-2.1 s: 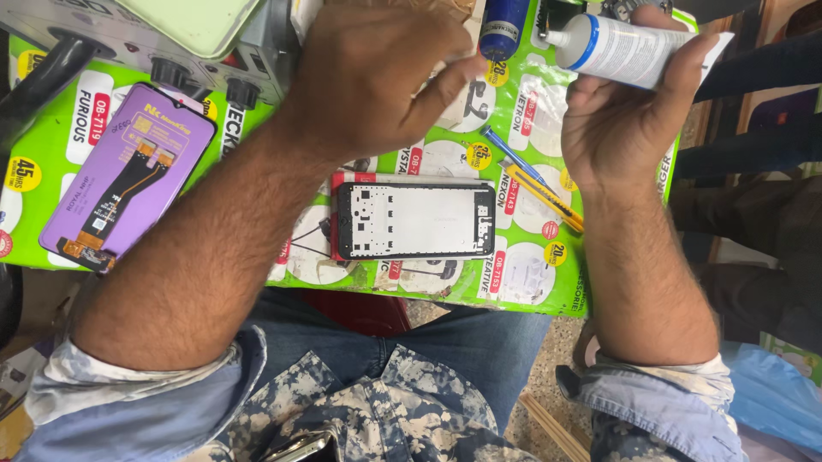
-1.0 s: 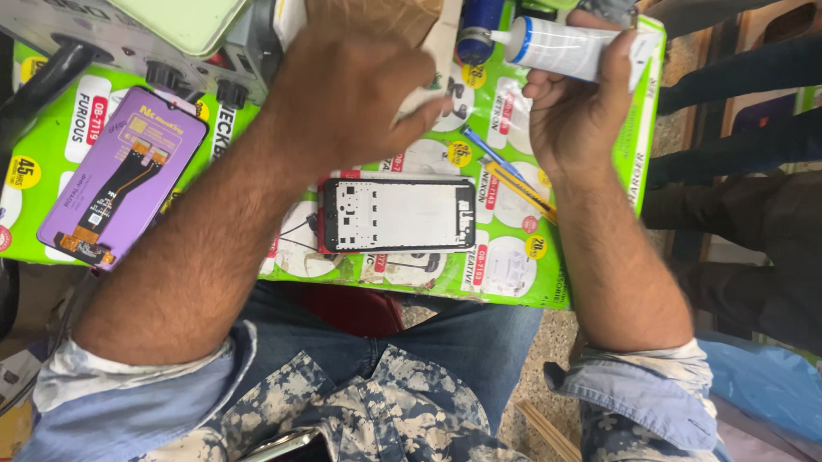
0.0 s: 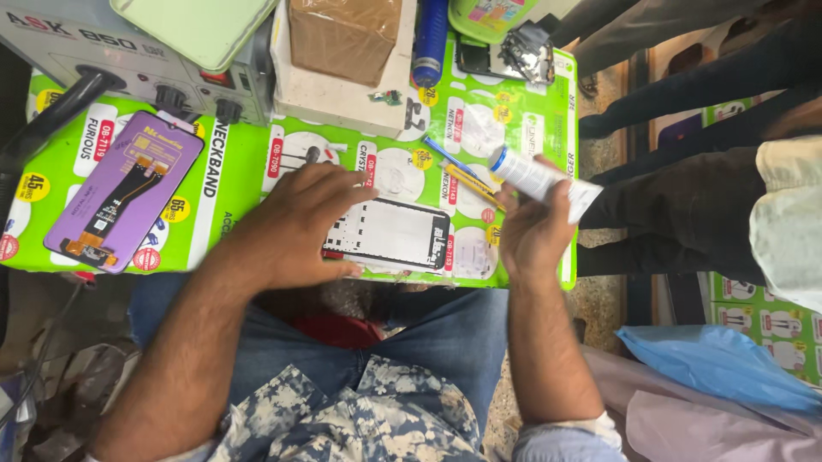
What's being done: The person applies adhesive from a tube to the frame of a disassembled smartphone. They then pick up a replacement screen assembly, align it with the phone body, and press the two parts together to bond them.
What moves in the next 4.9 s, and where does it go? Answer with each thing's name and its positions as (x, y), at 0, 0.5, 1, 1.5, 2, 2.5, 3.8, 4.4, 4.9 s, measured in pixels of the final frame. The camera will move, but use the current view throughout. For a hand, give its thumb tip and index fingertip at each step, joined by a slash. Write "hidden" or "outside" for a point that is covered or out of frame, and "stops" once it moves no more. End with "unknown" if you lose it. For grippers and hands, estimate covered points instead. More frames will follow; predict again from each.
white adhesive tube with blue band: (539, 181) (486, 200) (471, 226) (416, 174) (409, 178) (408, 178) (414, 179) stops
disassembled smartphone body: (385, 232) (372, 223) (346, 231) (331, 230) (329, 226) (329, 225) (332, 225) (333, 224) (340, 225)
left hand: (352, 269)/(367, 192) (341, 264)/(308, 201) (328, 245)/(302, 188) (322, 243)/(293, 199) (322, 241)/(291, 201) (322, 241)/(290, 203) (325, 245)/(293, 205) stops
right hand: (568, 184)/(541, 162) (518, 197)/(492, 180) (496, 223)/(476, 205) (440, 160)/(422, 156) (430, 168)/(415, 161) (429, 168)/(415, 162) (437, 168)/(428, 158) (441, 171)/(435, 162) (438, 171)/(428, 163)

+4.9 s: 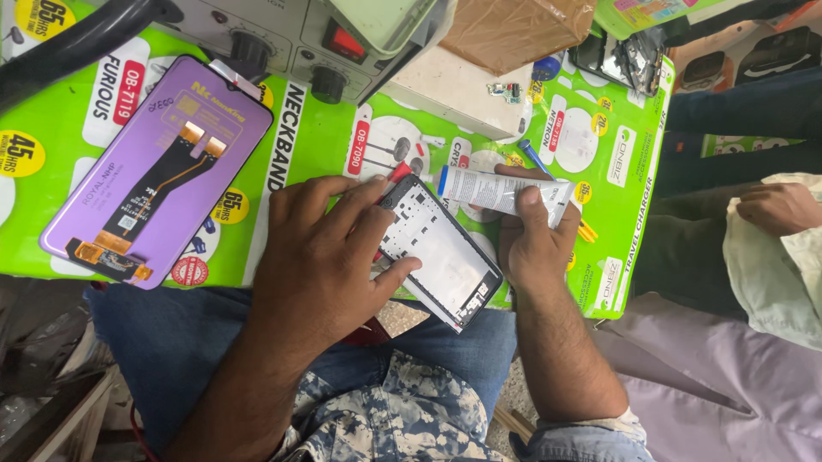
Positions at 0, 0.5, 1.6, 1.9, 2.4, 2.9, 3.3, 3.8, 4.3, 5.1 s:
white adhesive tube with blue band: (501, 194) (503, 195) (512, 205) (515, 208) (519, 215) (525, 224) (528, 229) (533, 235) (537, 241) (543, 248)
right hand: (534, 192)/(512, 175) (538, 193)/(510, 178) (546, 206)/(528, 185) (548, 210)/(525, 189) (551, 215)/(529, 195) (557, 225)/(537, 206) (560, 230)/(535, 212) (564, 237)/(539, 220) (567, 242)/(546, 224) (572, 250)/(548, 232)

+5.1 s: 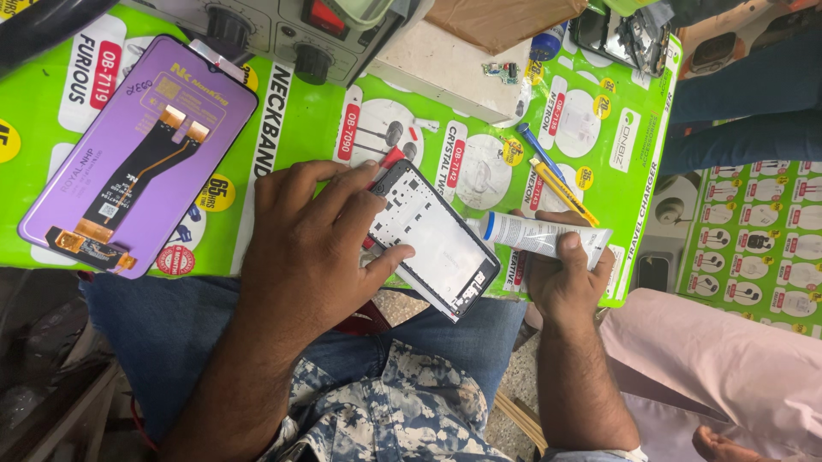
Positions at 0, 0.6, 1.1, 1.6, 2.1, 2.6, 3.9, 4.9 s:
white adhesive tube with blue band: (543, 237) (546, 243) (553, 248) (554, 254) (558, 259) (562, 265) (568, 277) (569, 285)
right hand: (573, 239)/(549, 221) (576, 245)/(555, 226) (581, 249)/(561, 232) (582, 255)/(562, 237) (585, 262)/(566, 244) (590, 267)/(568, 248) (596, 278)/(570, 259) (597, 284)/(570, 267)

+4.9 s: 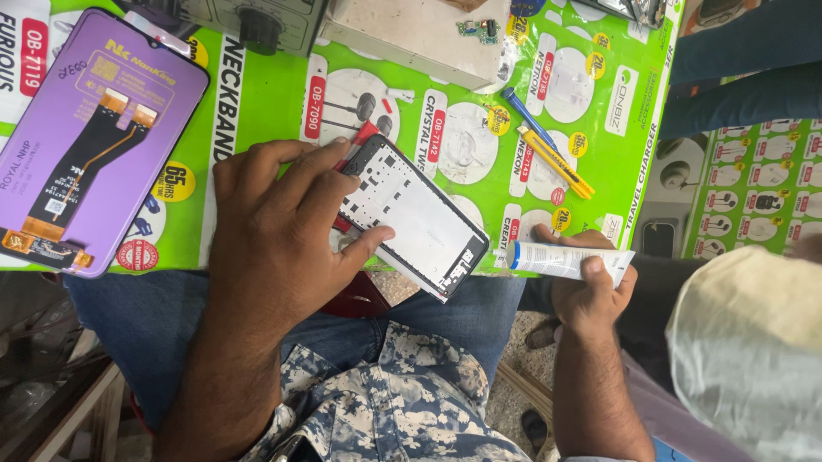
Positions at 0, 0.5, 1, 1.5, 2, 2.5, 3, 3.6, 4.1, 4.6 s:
white adhesive tube with blue band: (566, 262) (534, 314) (561, 192) (559, 183) (559, 184) (561, 187) (564, 191) (564, 197) (566, 202) (566, 209)
disassembled smartphone body: (411, 219) (413, 217) (398, 205) (392, 205) stops
left hand: (384, 244)/(349, 193) (387, 255)/(350, 189) (354, 286)/(323, 230) (356, 280)/(319, 229) stops
right hand: (596, 260)/(567, 243) (583, 316)/(541, 290) (616, 188)/(571, 168) (593, 186)/(581, 165) (592, 186)/(592, 161) (592, 186)/(583, 167) (592, 189)/(593, 163) (590, 197)/(588, 173) (591, 202)/(579, 182) (590, 209)/(575, 192)

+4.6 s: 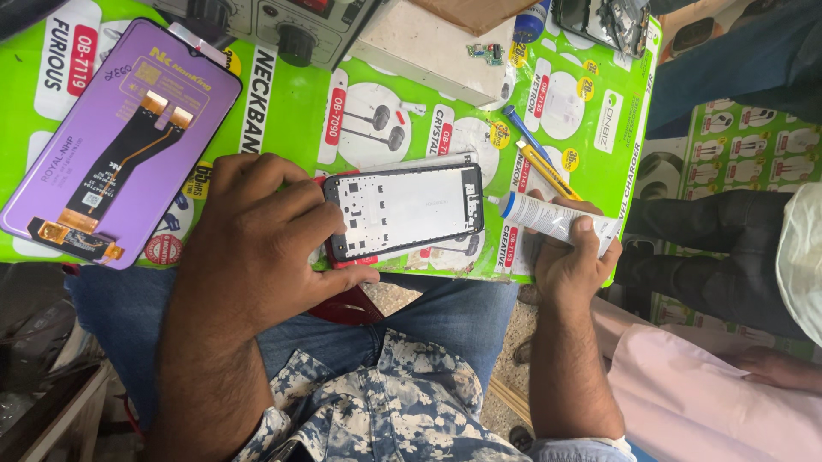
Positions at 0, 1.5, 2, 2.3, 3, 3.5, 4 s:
white adhesive tube with blue band: (560, 221) (560, 243) (560, 251) (552, 277) (502, 219) (537, 175) (534, 179)
disassembled smartphone body: (403, 210) (404, 210) (405, 210) (408, 210) (428, 218) (433, 221) (431, 224)
left hand: (370, 279)/(335, 228) (371, 280)/(336, 229) (371, 280)/(334, 231) (388, 272)/(331, 199) (395, 354)/(381, 263) (427, 274)/(408, 209) (429, 289)/(406, 214)
right hand: (583, 221)/(568, 205) (589, 243)/(565, 228) (590, 252)/(566, 236) (584, 280)/(556, 255) (548, 213)/(513, 200) (573, 175)/(549, 158) (565, 179)/(545, 160)

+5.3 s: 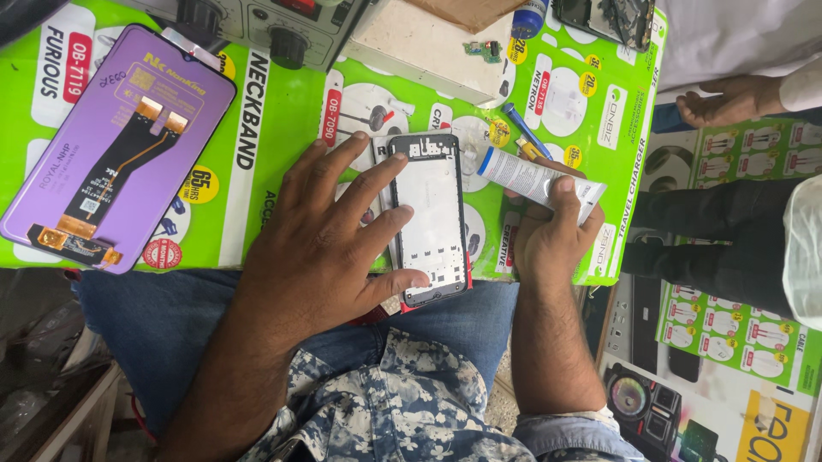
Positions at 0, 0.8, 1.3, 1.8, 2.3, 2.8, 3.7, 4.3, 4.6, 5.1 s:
white adhesive tube with blue band: (537, 182) (536, 194) (537, 200) (537, 211) (539, 220) (538, 233) (538, 249) (540, 260) (541, 265) (540, 272)
left hand: (430, 291)/(404, 213) (455, 280)/(425, 190) (423, 284)/(402, 202) (423, 283)/(401, 201) (424, 284)/(399, 201) (423, 283)/(399, 200) (422, 281)/(399, 198) (423, 284)/(399, 198) (421, 279)/(400, 197) (423, 275)/(401, 197)
right hand: (568, 181)/(555, 161) (565, 191)/(557, 168) (567, 198)/(554, 180) (566, 209)/(561, 187) (568, 219)/(554, 204) (566, 235)/(551, 218) (568, 250)/(548, 234) (568, 261)/(543, 243) (566, 266)/(544, 245) (566, 271)/(540, 257)

